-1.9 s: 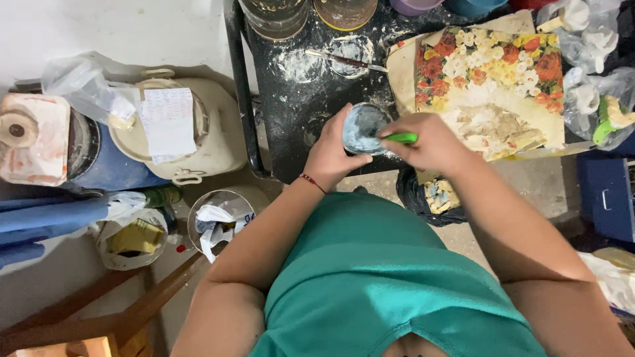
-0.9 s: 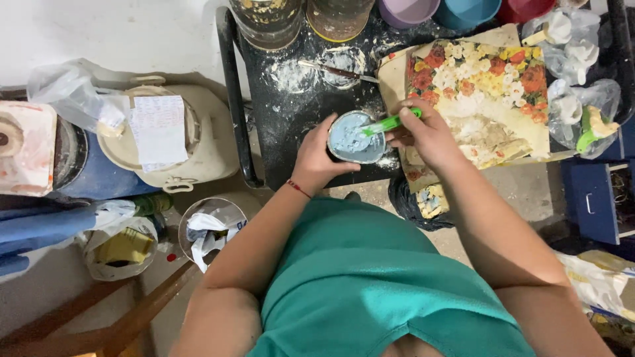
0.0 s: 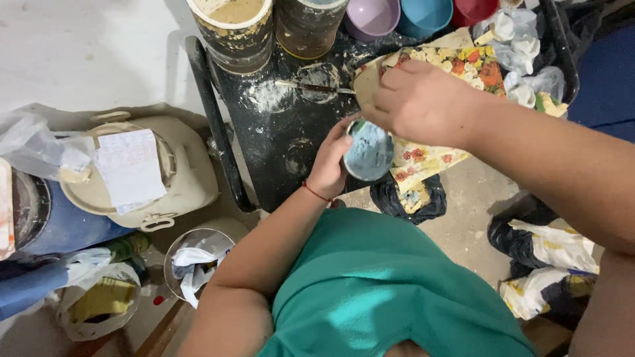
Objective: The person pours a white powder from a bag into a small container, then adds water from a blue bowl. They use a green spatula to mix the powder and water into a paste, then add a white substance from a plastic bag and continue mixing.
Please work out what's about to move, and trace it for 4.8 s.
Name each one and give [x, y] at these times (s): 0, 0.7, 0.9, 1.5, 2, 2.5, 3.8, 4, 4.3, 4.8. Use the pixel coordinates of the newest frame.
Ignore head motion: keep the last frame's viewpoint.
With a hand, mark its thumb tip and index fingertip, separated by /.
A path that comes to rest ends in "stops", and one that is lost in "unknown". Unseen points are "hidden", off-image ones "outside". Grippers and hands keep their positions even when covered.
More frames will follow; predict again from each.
small cup of blue paste: [368, 150] [355, 134] [346, 132] [347, 136] [353, 136] [351, 141] [348, 143] [355, 147] [357, 153] [348, 146]
green spatula: [359, 124] [368, 120] [362, 144] [369, 135] [367, 132] [378, 148] [370, 158] [374, 134] [373, 138] [361, 160]
left hand: [353, 138]/[360, 118] [327, 117]/[341, 102] [320, 115]/[333, 100] [321, 117]/[336, 108] [332, 122]/[347, 121] [332, 123]/[346, 122] [325, 122]/[338, 122] [334, 123]/[348, 124] [336, 128]/[352, 129] [326, 125]/[337, 124]
right hand: [385, 105]/[379, 113] [384, 124]/[397, 128] [382, 144]/[389, 152] [400, 149]/[405, 154] [402, 129]/[405, 139] [401, 130]/[406, 138] [398, 161]/[400, 173] [394, 134]/[399, 142] [396, 138]/[400, 150] [382, 166]/[385, 175]

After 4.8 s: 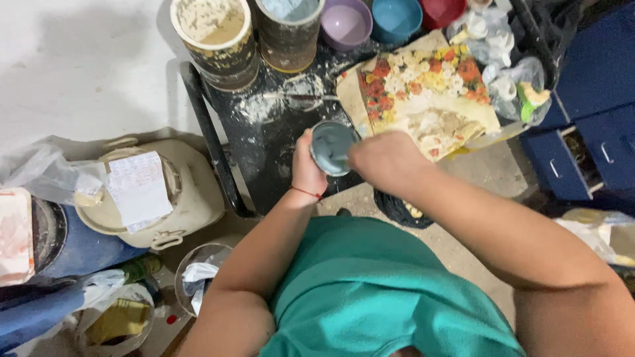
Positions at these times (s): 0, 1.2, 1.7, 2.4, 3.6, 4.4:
small cup of blue paste: [334, 148] [338, 148] [315, 142] [345, 149] [336, 137] [334, 149]
green spatula: [344, 158] [368, 156] [395, 133] [358, 128] [348, 140] [358, 152]
left hand: [312, 130]/[323, 128] [311, 128]/[323, 129] [287, 130]/[300, 127] [326, 139]/[333, 124] [310, 127]/[322, 112] [306, 133]/[319, 124]
right hand: [364, 161]/[368, 169] [375, 155]/[382, 173] [397, 145]/[400, 140] [384, 122]/[382, 123] [369, 144]/[370, 151] [380, 158]/[378, 167]

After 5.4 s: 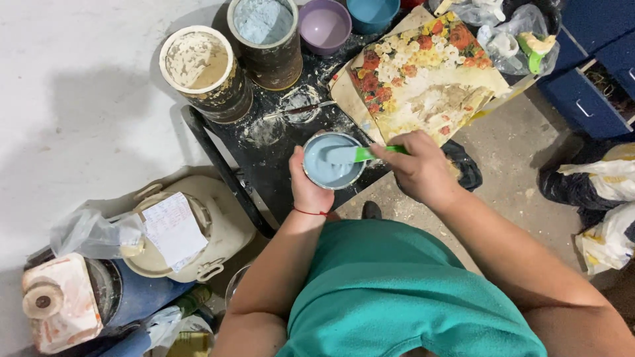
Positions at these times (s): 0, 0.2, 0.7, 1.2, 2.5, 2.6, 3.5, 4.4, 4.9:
small cup of blue paste: [333, 161] [322, 161] [314, 171] [333, 160] [348, 161] stops
green spatula: [369, 153] [393, 156] [376, 182] [380, 149] [502, 34] [510, 24] [459, 86] [372, 137] [368, 151]
white dental impression tray: [504, 46] [504, 46] [504, 46] [504, 46] [504, 46] [502, 38] [338, 295] [314, 183] [297, 166]
left hand: [298, 144]/[314, 135] [289, 148]/[305, 141] [282, 159]/[295, 148] [309, 163]/[313, 147] [486, 128]/[476, 108] [490, 130]/[482, 105] [356, 307]/[369, 311] [313, 205]/[321, 201] [303, 187]/[309, 182]
right hand: [391, 154]/[374, 150] [416, 155]/[401, 151] [382, 179]/[383, 184] [386, 157]/[371, 156] [511, 60]/[508, 39] [514, 55]/[515, 25] [455, 122]/[466, 94] [387, 130]/[385, 123] [378, 159]/[376, 152]

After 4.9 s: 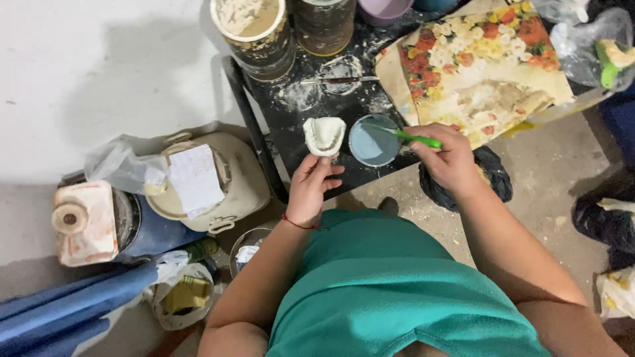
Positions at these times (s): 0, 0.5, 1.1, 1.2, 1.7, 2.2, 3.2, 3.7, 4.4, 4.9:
green spatula: [401, 134] [410, 150] [427, 129] [434, 130] [431, 141] [436, 137] [407, 134] stops
white dental impression tray: [323, 136] [337, 138] [369, 136] [371, 135] [375, 141] [360, 151] [369, 158] [368, 161] [361, 159] [365, 156]
left hand: [326, 159]/[332, 155] [341, 157]/[345, 157] [365, 157]/[375, 158] [369, 157]/[377, 157] [372, 161]/[382, 167] [357, 170]/[367, 172] [365, 178]/[372, 180] stops
right hand: [410, 143]/[409, 136] [430, 141]/[428, 142] [446, 134]/[444, 124] [455, 142]/[452, 128] [453, 149]/[447, 139] [446, 146]/[445, 133] [412, 129]/[415, 126] stops

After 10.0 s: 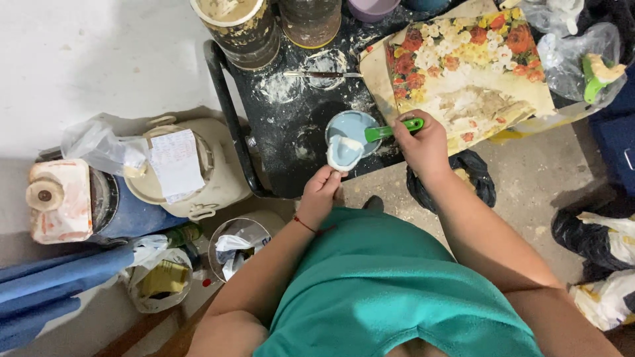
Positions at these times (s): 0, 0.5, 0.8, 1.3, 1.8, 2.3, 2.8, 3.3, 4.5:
white dental impression tray: [344, 153] [344, 151] [343, 152] [344, 150] [336, 149] [342, 150] [342, 151] [342, 150] [333, 144]
left hand: [337, 172]/[345, 175] [338, 171]/[347, 170] [337, 172]/[345, 173] [339, 169]/[348, 171] [334, 169]/[342, 171] [336, 168]/[345, 172] [335, 169]/[343, 169] [336, 170]/[344, 172] [327, 162]/[333, 156]

